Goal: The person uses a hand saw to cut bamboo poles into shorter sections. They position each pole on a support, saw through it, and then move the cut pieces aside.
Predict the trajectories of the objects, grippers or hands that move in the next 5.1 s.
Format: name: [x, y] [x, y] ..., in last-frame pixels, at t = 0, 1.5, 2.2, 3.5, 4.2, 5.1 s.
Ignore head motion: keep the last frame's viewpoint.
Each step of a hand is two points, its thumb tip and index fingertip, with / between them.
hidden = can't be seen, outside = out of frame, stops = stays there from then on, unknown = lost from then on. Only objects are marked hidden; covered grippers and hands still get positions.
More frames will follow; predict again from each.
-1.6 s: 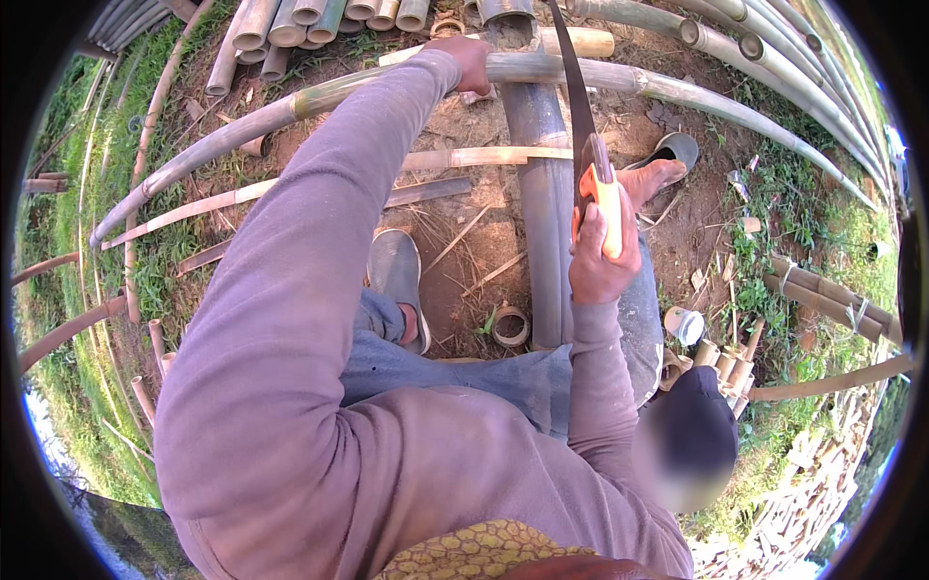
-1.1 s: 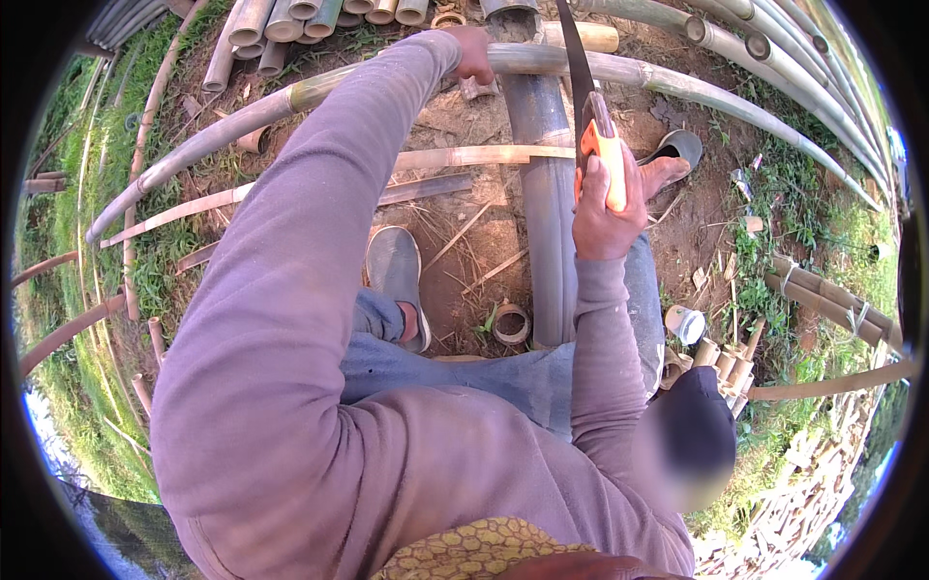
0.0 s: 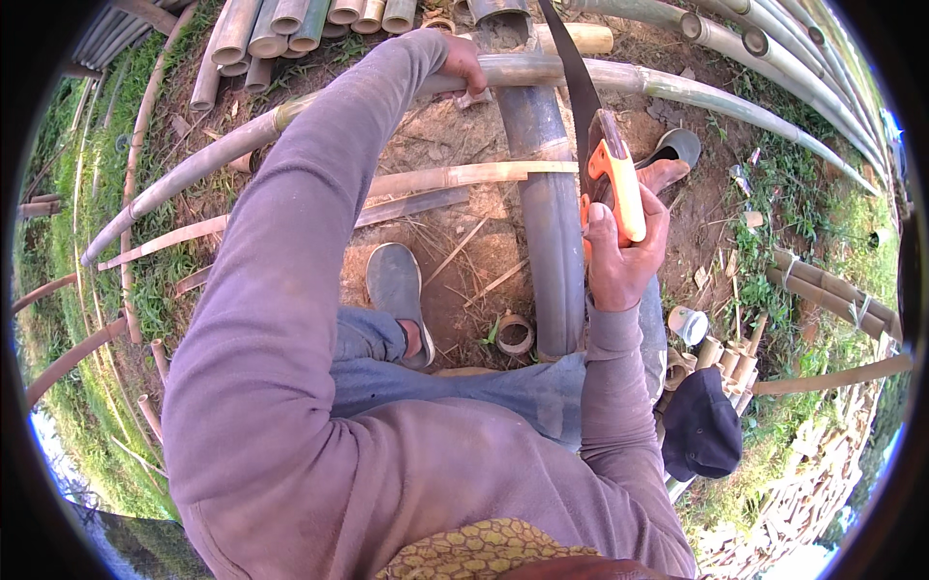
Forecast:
hand saw with orange handle: [594, 123] [607, 115] [600, 212] [603, 122] [592, 65] [600, 111]
thick pale bamboo pole section: [276, 120] [281, 110] [276, 109] [286, 108] [283, 106] [299, 104]
long tapering greenish bamboo pole: [733, 104] [756, 115] [741, 100] [754, 114] stops
left hand: [475, 94]/[474, 87] [480, 82]/[481, 59] [472, 79]/[477, 68] [487, 79]/[485, 54] stops
right hand: [601, 201]/[626, 174] [587, 174]/[610, 161] [588, 288]/[610, 271] [600, 186]/[628, 162] [589, 114]/[613, 95] [589, 161]/[616, 137]

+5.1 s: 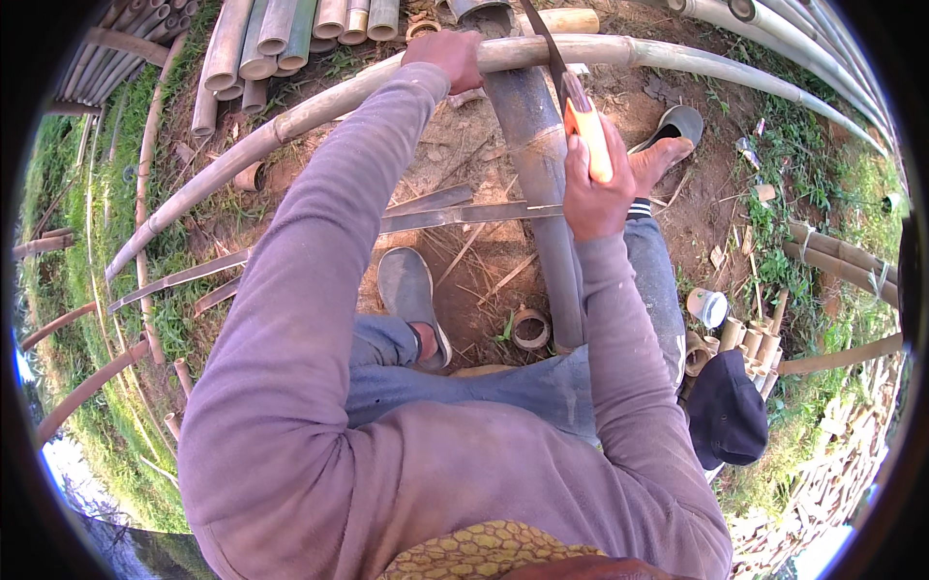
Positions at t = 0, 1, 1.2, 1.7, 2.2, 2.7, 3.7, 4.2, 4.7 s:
hand saw with orange handle: [568, 87] [576, 176] [555, 59] [583, 157] [580, 180] stops
thick pale bamboo pole section: [287, 126] [280, 143] [286, 130] [299, 174] [317, 212] [331, 123] [385, 20] outside outside
left hand: [473, 72]/[466, 50] [463, 85]/[459, 62] [463, 74]/[458, 48] [483, 151]/[482, 114] [248, 214]/[256, 235] [324, 127]/[294, 148] [334, 14]/[314, 31] [233, 161]/[276, 130] [239, 21]/[211, 54]
right hand: [574, 142]/[599, 114] [584, 228]/[611, 199] [564, 116]/[589, 90] [555, 217]/[587, 161] [579, 246]/[579, 200] [610, 328]/[627, 289] [489, 314]/[494, 285] [304, 136]/[327, 104] [514, 286]/[531, 256]

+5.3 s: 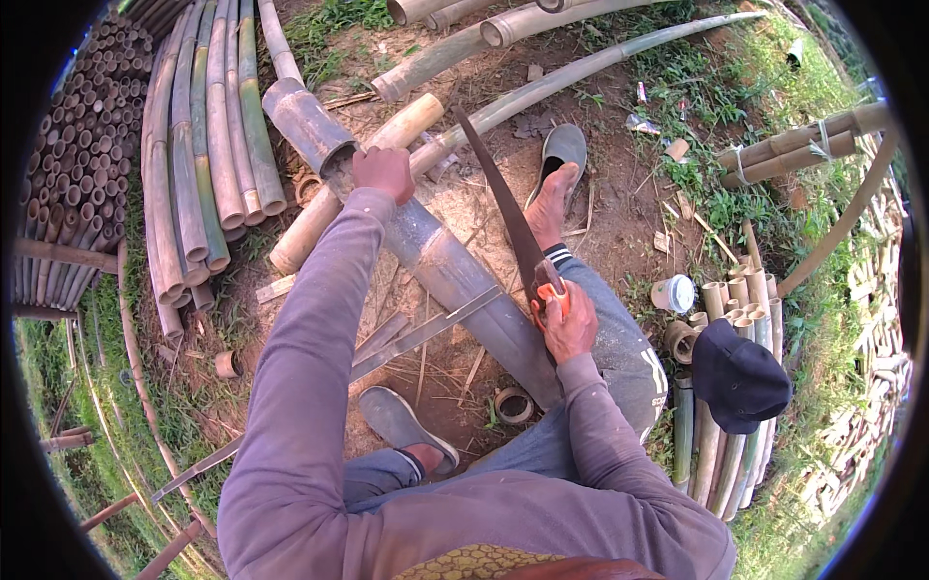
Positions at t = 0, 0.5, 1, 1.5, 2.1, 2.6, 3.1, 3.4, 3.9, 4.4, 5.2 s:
hand saw with orange handle: [523, 239] [627, 222] [626, 210] [612, 228] stops
long tapering greenish bamboo pole: [559, 80] [552, 87] [555, 75] [373, 268] [321, 282] [384, 306] [356, 299] [308, 322] [355, 317] [378, 361] [354, 238]
long thin bamboo strip: [377, 358] [377, 358] [377, 358] [377, 358] [287, 413] [292, 480] [283, 481] stops
short yellowish bamboo measuring slat: [370, 345] [370, 345] [370, 345] [370, 345] [370, 345] [310, 410] [337, 416] [328, 398] [252, 447] [253, 457] [237, 393]
left hand: [405, 177]/[401, 159] [414, 178]/[408, 160] [332, 237]/[321, 194] [202, 459]/[181, 444] [306, 414]/[286, 400] [342, 460]/[328, 449] [237, 396]/[247, 390] [211, 402]/[218, 406] [302, 428]/[283, 413] [269, 446]/[254, 434] [245, 414]/[229, 407]
right hand: [553, 296]/[564, 278] [625, 250]/[622, 247] [603, 238]/[616, 235] [548, 112]/[531, 124] [335, 267]/[348, 264] [419, 334]/[404, 321] [475, 338]/[457, 327] [498, 324]/[481, 312] [406, 371]/[372, 347] [365, 399]/[331, 372] [371, 268]/[322, 250]

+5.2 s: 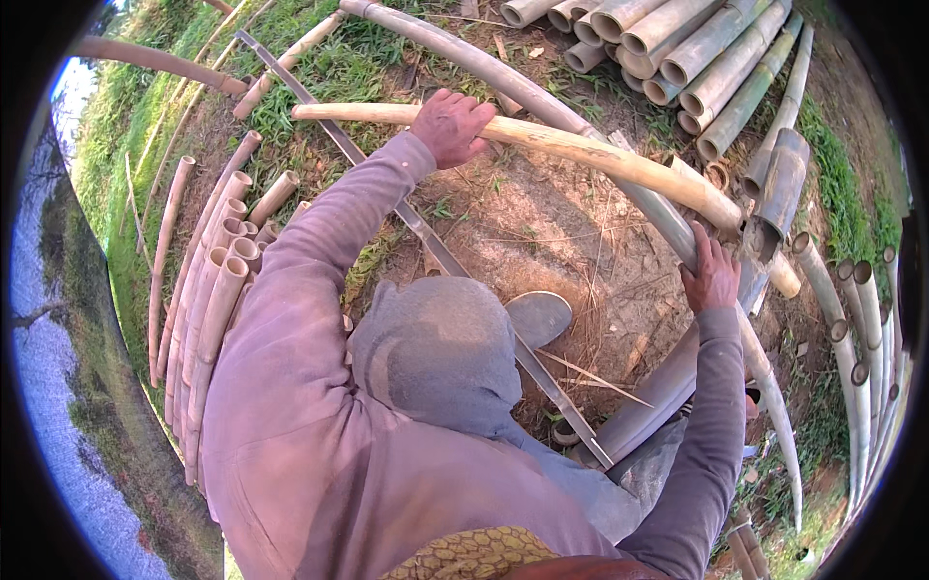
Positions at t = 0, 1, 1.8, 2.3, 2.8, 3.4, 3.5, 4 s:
long tapering greenish bamboo pole: [653, 206] [587, 223] [608, 237] [621, 259] [624, 282] [648, 305] [673, 317] [740, 350]
short yellowish bamboo measuring slat: [523, 133] [524, 116] [415, 117] [412, 117] [432, 130] [475, 143] [515, 150] [671, 219]
left hand: [479, 139]/[483, 116] [492, 139]/[499, 148] [499, 142]/[511, 154] [488, 146]/[510, 152] [440, 143]/[489, 147] [498, 139]/[512, 150] [533, 147]/[543, 158] [666, 302]/[719, 277]
right hand: [684, 271]/[698, 223] [645, 284]/[666, 261] [537, 216]/[543, 181] [532, 218]/[538, 182] [534, 225]/[551, 196] [585, 236]/[594, 222] [615, 248]/[625, 234] [718, 314]/[728, 299]

